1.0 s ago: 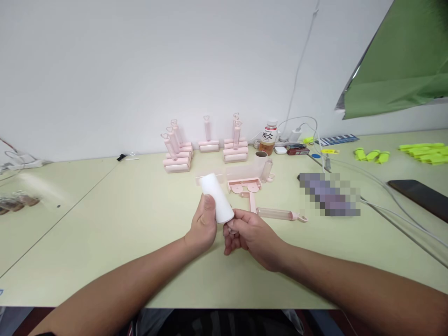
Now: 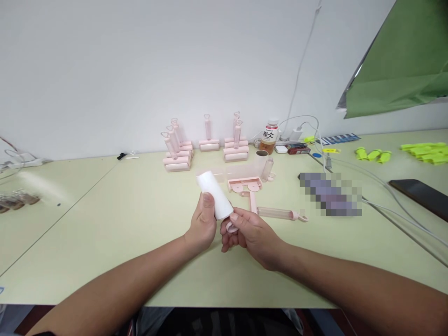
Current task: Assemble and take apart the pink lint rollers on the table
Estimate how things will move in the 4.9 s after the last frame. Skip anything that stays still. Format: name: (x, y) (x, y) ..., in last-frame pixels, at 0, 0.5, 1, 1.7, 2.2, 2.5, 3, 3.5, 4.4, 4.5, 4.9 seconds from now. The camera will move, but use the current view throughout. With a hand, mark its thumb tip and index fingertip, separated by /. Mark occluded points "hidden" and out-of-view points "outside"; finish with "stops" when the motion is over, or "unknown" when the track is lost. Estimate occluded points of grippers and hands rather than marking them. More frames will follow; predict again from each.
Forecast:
white lint roll: (215, 195) (215, 196) (203, 179) (187, 167) stops
round pink end cap: (232, 227) (230, 226) (229, 254) (230, 259) (233, 256) (232, 246) hidden hidden (208, 197) stops
round pink end cap: hidden (228, 219) (219, 237) (218, 244) (219, 234) (219, 228) (219, 227) (221, 205) (218, 197) stops
pink roller frame: (253, 202) (253, 202) (253, 202) (253, 202) (253, 202) (253, 202) (253, 202) (254, 208) (235, 218) (233, 221) (211, 177)
clear roller handle: (275, 214) (275, 214) (275, 214) (275, 214) (275, 214) (275, 214) (275, 214) (268, 208) (254, 218) (252, 222) (240, 227)
left hand: (207, 190)/(226, 204) (215, 193)/(219, 196) (209, 185)/(199, 177) (192, 171)/(184, 167) (231, 271)/(236, 257) (223, 255)/(229, 255) (215, 235)/(213, 240) (220, 210)/(219, 216) (246, 213)/(245, 215) (248, 220)/(248, 218) (211, 182)/(209, 183)
right hand: (227, 214)/(224, 226) (229, 212)/(220, 222) (217, 241)/(219, 252) (215, 247)/(216, 255) (218, 243)/(218, 246) (220, 232)/(217, 239) (217, 229)/(210, 231) (259, 206)/(261, 212) (247, 225)/(247, 219) (245, 230)/(244, 223) (242, 239)/(251, 236)

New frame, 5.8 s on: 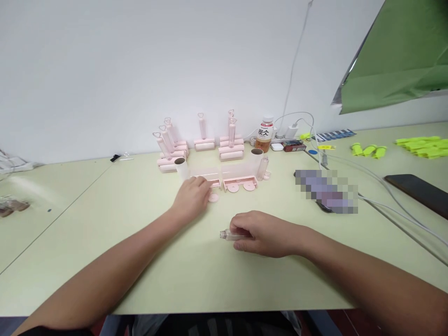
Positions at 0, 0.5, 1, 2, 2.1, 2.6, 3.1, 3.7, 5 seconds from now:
round pink end cap: (201, 197) (200, 195) (198, 193) (201, 191) (202, 191) (202, 192) (201, 189) stops
round pink end cap: (213, 198) (213, 194) (212, 191) stops
clear roller handle: (235, 235) (235, 235) (235, 236) (234, 237) (234, 237) (234, 237) (234, 237) (234, 236) (219, 204)
left hand: (209, 191)/(212, 190) (219, 216)/(219, 205) (220, 212)/(217, 203) (204, 193)/(203, 196) (199, 195)/(198, 200) (196, 196)/(194, 204) (192, 195)/(196, 199) (195, 191)/(197, 196) (208, 198)/(209, 202)
right hand: (239, 246)/(245, 242) (239, 245)/(244, 242) (239, 245)/(245, 242) (238, 247)/(242, 243) (238, 248)/(242, 242) (238, 246)/(242, 242) (238, 247)/(243, 243) (238, 247)/(243, 243) (234, 209)/(251, 218)

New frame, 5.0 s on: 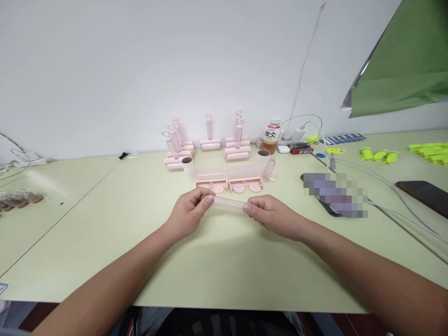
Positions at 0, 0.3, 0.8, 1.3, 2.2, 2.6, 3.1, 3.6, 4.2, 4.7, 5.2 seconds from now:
clear roller handle: (225, 203) (217, 210) (214, 207) (173, 177) (189, 174) stops
pink hanging loop plug: (246, 207) (240, 216) (234, 221) (236, 216) (181, 154) (183, 161) (174, 160) (172, 154) (182, 181) stops
left hand: (214, 197)/(215, 201) (227, 209)/(226, 208) (214, 193)/(221, 206) (176, 167)/(178, 178) (193, 186)/(188, 188) (195, 186)/(189, 189) (182, 164)/(177, 157) (174, 157)/(174, 163) (184, 183)/(181, 187) (179, 165)/(177, 166) (208, 125)/(211, 113)
right hand: (240, 208)/(256, 218) (237, 212)/(247, 226) (234, 223)/(243, 237) (232, 221)/(244, 229) (186, 158)/(190, 161) (185, 165)/(186, 162) (208, 235)/(202, 230) (219, 233)/(219, 237) stops

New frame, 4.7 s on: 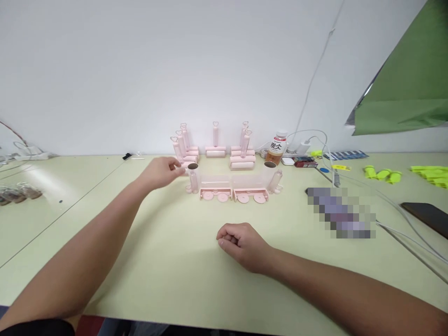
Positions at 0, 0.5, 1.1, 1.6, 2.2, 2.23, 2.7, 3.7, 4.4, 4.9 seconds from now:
translucent roller cover: (216, 153) (216, 153) (216, 154) (243, 161) (244, 207) (249, 202) (249, 208) hidden (262, 206) (262, 206)
pink roller frame: (216, 148) (216, 148) (216, 150) (237, 152) (212, 200) (206, 196) (195, 192) (240, 218) (237, 240) (234, 234)
clear roller handle: (216, 135) (218, 137) (215, 139) (221, 128) (181, 195) (175, 192) (169, 189) (224, 208) (219, 265) (216, 257)
white lint roll: hidden hidden hidden hidden (224, 205) (217, 199) (206, 193) (252, 221) (246, 229) (244, 219)
left hand: (185, 170)/(182, 171) (215, 132)/(218, 121) (214, 136)/(214, 133) (218, 101)/(206, 108) (215, 200)/(215, 202) (208, 194)/(208, 199) (201, 189)/(199, 192) (241, 243)/(230, 253) (247, 236)/(229, 217) (242, 216)/(224, 206)
right hand: (222, 244)/(222, 248) (221, 244)/(220, 248) (222, 243)/(219, 246) (234, 201)/(234, 193) (242, 210)/(239, 197) (245, 208)/(243, 195) (255, 216)/(248, 204) (244, 222)/(244, 216) (236, 247)/(233, 226) (234, 226)/(234, 214)

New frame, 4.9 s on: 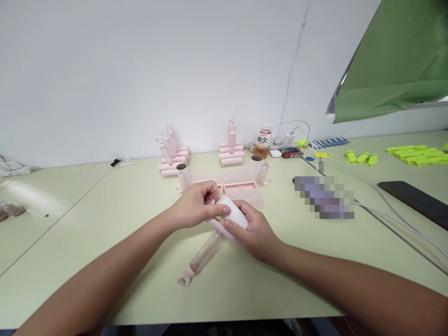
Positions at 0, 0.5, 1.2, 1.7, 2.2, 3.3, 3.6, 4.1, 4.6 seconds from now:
pink roller frame: (221, 229) (219, 240) (188, 254) stops
clear roller handle: (206, 253) (190, 246) (176, 246) stops
white lint roll: (233, 213) (238, 205) (232, 219) (233, 224) (235, 221) (217, 205) (217, 205) (223, 202) (279, 176)
round pink end cap: hidden hidden (216, 217) (216, 224) (210, 208) hidden hidden (243, 227) (243, 223)
left hand: (230, 210)/(212, 202) (217, 211)/(216, 213) (212, 224)/(222, 211) (211, 229)/(222, 219) (212, 219)/(214, 205) (204, 204)/(202, 186) (205, 203)/(202, 186) (210, 196)/(205, 189) (258, 255)/(260, 232)
right hand: (224, 221)/(224, 210) (231, 211)/(230, 203) (229, 232)/(223, 222) (230, 238)/(223, 222) (238, 233)/(226, 221) (243, 223)/(246, 228) (255, 234)/(252, 236) (239, 224)/(232, 195) (286, 169)/(286, 161)

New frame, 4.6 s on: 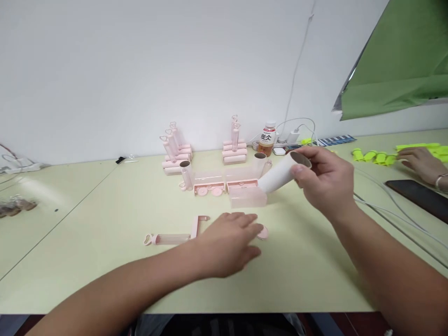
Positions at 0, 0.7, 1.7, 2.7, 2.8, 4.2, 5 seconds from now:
pink roller frame: (195, 227) (195, 227) (233, 231) (226, 230) (235, 236) (242, 208) (255, 221)
clear roller handle: (173, 239) (173, 239) (215, 225) hidden hidden (219, 225) (233, 234)
white lint roll: (282, 174) (274, 186) stops
round pink end cap: (262, 232) (257, 216) hidden hidden hidden (255, 222) (259, 225)
left hand: (260, 251)/(262, 229) (274, 253)/(262, 224) (226, 236)/(226, 224) (245, 249)/(230, 241) (236, 234)/(219, 232) (223, 229)/(227, 226) (234, 240)/(228, 242)
right hand: (289, 167)/(289, 159) (271, 178)/(275, 179) (235, 222)/(232, 227) (232, 234)/(241, 244) (239, 238)/(247, 243) (251, 306)/(233, 241) (246, 324)/(226, 242)

